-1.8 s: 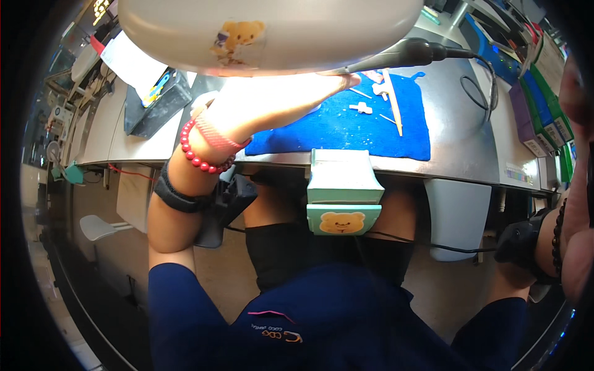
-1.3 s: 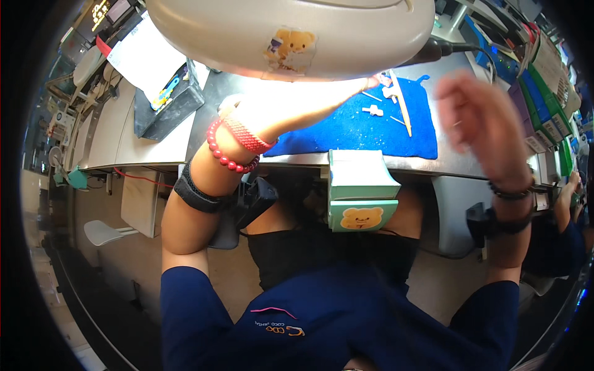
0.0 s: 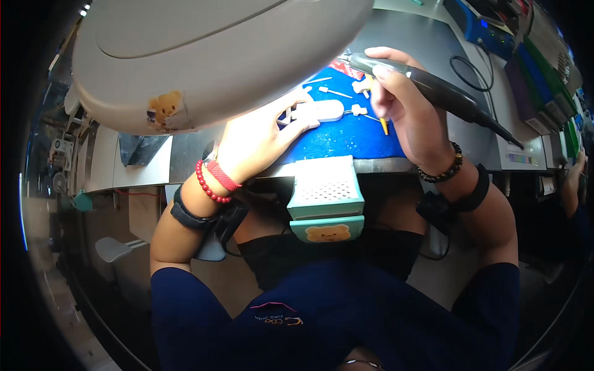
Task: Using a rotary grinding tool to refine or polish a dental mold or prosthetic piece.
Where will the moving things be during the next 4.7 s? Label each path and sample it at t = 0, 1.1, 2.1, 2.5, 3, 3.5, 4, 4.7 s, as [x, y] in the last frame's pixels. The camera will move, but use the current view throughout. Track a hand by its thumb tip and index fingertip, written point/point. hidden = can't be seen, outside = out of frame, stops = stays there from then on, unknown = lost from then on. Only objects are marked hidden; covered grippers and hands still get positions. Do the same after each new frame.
black rotary grinding handpiece: [432, 88] [412, 93] [378, 106] [376, 107] [383, 112] [402, 122] [404, 126] [418, 123]
left hand: [312, 124]/[304, 108] [333, 119]/[337, 111] [303, 122]/[310, 107] [300, 119]/[312, 100] [311, 136]/[320, 106] [347, 154]/[362, 129] [353, 149]/[354, 126] [336, 129]/[324, 113]
right hand: [388, 74]/[371, 59] [373, 76]/[369, 72] [344, 112]/[349, 77] [337, 116]/[348, 80] [340, 129]/[343, 81] [350, 142]/[348, 117] [351, 138]/[352, 95] [357, 118]/[370, 93]

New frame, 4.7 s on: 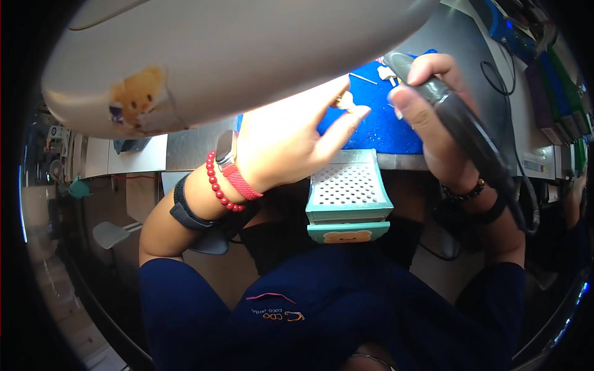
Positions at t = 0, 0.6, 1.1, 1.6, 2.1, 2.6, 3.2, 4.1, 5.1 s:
black rotary grinding handpiece: [455, 119] [455, 120] [436, 118] [430, 133] [452, 127] [446, 148] [444, 155] [442, 164] [439, 169]
small dental crown on die: [345, 100] [327, 118] [352, 123] [354, 136] [346, 124] [347, 126] [346, 124] [343, 125] [342, 126]
left hand: [358, 114]/[347, 95] [343, 131]/[339, 100] [357, 132]/[350, 113] [350, 139]/[343, 121] [349, 135]/[335, 114] [347, 137]/[339, 110] [344, 138]/[336, 111] [349, 136]/[330, 124] [349, 137]/[329, 128]
right hand: [388, 105]/[403, 77] [415, 108]/[400, 90] [374, 122]/[367, 78] [361, 140]/[367, 84] [417, 109]/[398, 93] [421, 140]/[393, 114] [410, 148]/[391, 122] [403, 153]/[391, 125] [400, 155]/[388, 127]

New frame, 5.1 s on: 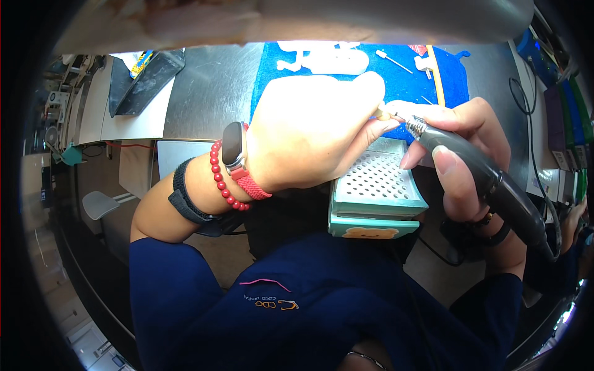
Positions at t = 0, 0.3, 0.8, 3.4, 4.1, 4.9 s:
black rotary grinding handpiece: [483, 176] [484, 180] [475, 123] [491, 161] [472, 121] [495, 167]
small dental crown on die: [381, 112] [383, 113] [399, 127] [379, 110] [388, 134] [378, 111]
left hand: [387, 125]/[367, 112] [390, 127]/[370, 112] [383, 135]/[403, 106] [382, 126]/[362, 99] [389, 148]/[384, 111] [384, 125]/[371, 96]
right hand: [447, 155]/[435, 122] [448, 156]/[436, 123] [414, 123]/[412, 69] [463, 147]/[439, 121] [404, 133]/[402, 70] [471, 156]/[436, 115]

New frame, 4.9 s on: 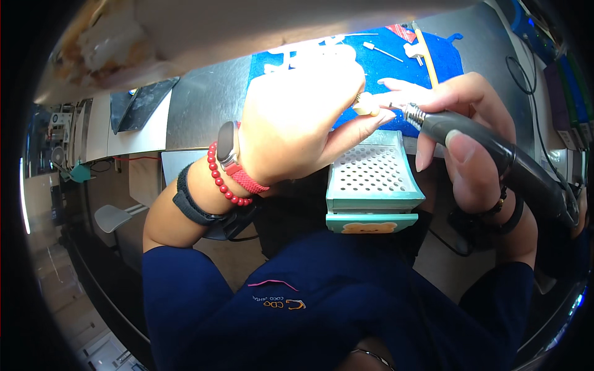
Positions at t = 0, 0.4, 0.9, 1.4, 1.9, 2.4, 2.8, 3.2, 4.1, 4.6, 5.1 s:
black rotary grinding handpiece: [492, 151] [487, 162] [481, 174] [473, 184] [476, 177] [483, 169] [481, 172] [481, 161] [492, 136] [488, 163] [482, 173]
left hand: [375, 118]/[357, 90] [370, 117]/[352, 92] [374, 117]/[351, 97] [369, 117]/[339, 109] [370, 117]/[344, 105] [369, 116]/[353, 90] [369, 118]/[352, 89] [370, 122]/[352, 97] [377, 118]/[355, 95] [374, 115]/[351, 94] [372, 113]/[341, 106]
right hand: [463, 141]/[425, 102] [458, 149]/[433, 110] [441, 168]/[431, 118] [434, 173]/[429, 127] [435, 162]/[427, 116] [442, 165]/[431, 120] [440, 161]/[427, 119] [440, 153]/[423, 110] [466, 116]/[425, 82] [459, 158]/[435, 113] [444, 160]/[434, 114]

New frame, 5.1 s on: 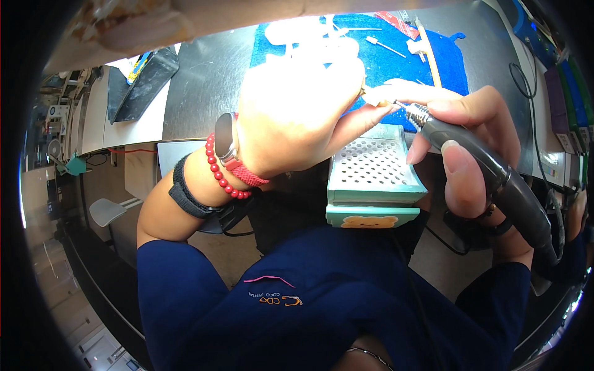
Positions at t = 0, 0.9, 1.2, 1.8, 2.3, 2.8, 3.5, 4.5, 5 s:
black rotary grinding handpiece: [487, 170] [482, 178] [485, 178] [468, 108] [470, 103] [500, 143] [493, 164] [490, 160] [494, 135]
small dental crown on die: [373, 96] [374, 95] [377, 95] [381, 106] [385, 110] [375, 91] stops
left hand: [376, 106]/[345, 97] [377, 106]/[353, 94] [378, 107]/[353, 93] [376, 110]/[374, 81] [381, 124]/[370, 95] [382, 112]/[360, 79] [377, 109]/[358, 80] [377, 108]/[357, 80] [382, 113]/[359, 84]
right hand: [450, 155]/[440, 109] [446, 169]/[443, 118] [448, 170]/[442, 121] [401, 112]/[401, 51] [406, 108]/[392, 57] [476, 129]/[437, 96] [458, 147]/[438, 111] [456, 146]/[436, 109] [466, 117]/[436, 76]

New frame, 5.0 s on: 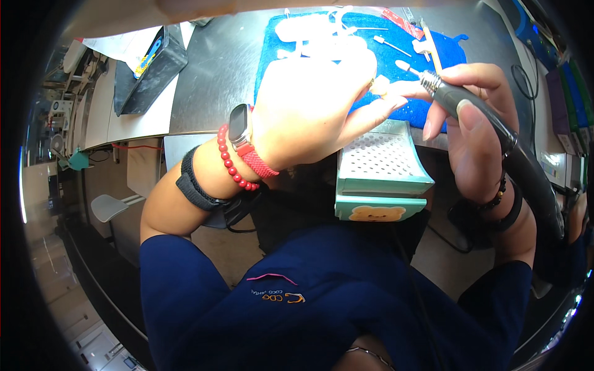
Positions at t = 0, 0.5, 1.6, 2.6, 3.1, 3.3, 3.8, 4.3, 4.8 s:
black rotary grinding handpiece: [497, 128] [486, 102] [495, 110] [509, 134] [507, 145] [505, 150] [502, 159] [500, 162] [499, 164]
small dental crown on die: [380, 86] [388, 80] [387, 97] [385, 94] stops
left hand: [389, 108]/[366, 81] [389, 105]/[373, 72] [389, 122]/[376, 86] [386, 119]/[380, 76] [387, 115]/[375, 73] [385, 112]/[373, 76] [385, 109]/[369, 77] stops
right hand: [469, 110]/[441, 73] [440, 84]/[434, 56] [443, 84]/[427, 63] [483, 121]/[441, 92] [475, 130]/[441, 98] [474, 138]/[441, 103] [471, 144]/[445, 108] [467, 147]/[446, 106] [466, 147]/[445, 107]

